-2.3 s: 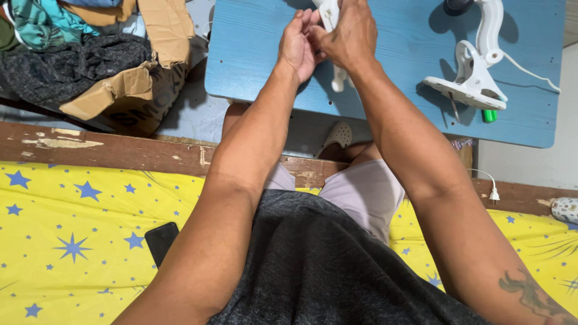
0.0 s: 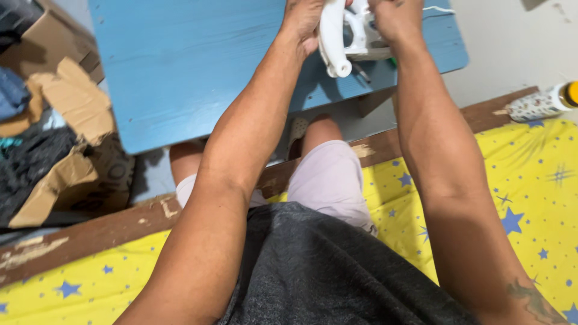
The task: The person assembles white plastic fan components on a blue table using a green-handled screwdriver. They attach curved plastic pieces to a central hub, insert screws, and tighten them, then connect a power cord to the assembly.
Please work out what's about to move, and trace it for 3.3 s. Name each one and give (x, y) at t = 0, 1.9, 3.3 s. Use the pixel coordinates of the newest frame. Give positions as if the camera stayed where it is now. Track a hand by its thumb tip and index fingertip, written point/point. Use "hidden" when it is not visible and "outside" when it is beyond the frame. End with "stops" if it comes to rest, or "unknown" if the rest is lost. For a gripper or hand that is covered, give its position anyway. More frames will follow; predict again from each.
white fan housing with curved arm: (332, 32) (253, 40) (250, 21)
green-handled screwdriver: (394, 61) outside outside
white fan clamp assembly with motor and cord: (363, 34) outside (334, 17)
left hand: outside (252, 22)/(254, 17) (249, 13)/(249, 10)
right hand: (374, 0)/(374, 4) outside outside

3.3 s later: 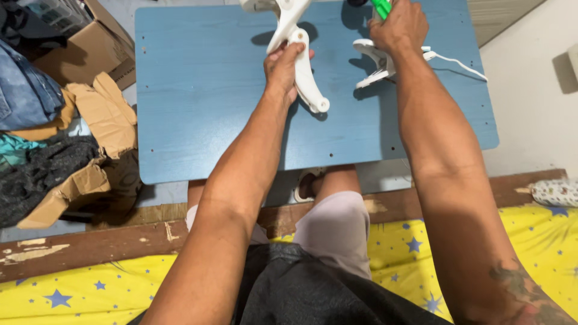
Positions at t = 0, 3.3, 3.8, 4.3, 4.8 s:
white fan housing with curved arm: (301, 52) (261, 78) (264, 80) (268, 78) (270, 80)
green-handled screwdriver: (381, 7) (300, 41) (299, 45) stops
white fan clamp assembly with motor and cord: (384, 61) (352, 163) stops
left hand: (302, 46)/(301, 42) (266, 60)/(263, 58) (268, 60)/(263, 59) (270, 61)/(265, 59) (281, 71)/(262, 57)
right hand: (372, 24)/(391, 12) (311, 46)/(316, 33) (311, 51)/(318, 39) unknown

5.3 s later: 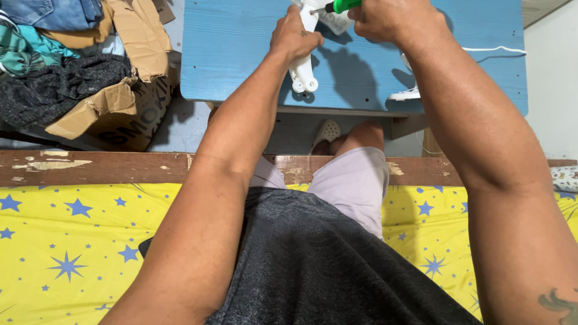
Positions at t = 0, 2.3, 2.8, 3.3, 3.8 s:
white fan housing with curved arm: (304, 41) (309, 40) (311, 41) (306, 36) (306, 29)
green-handled screwdriver: (343, 5) hidden hidden outside (360, 19)

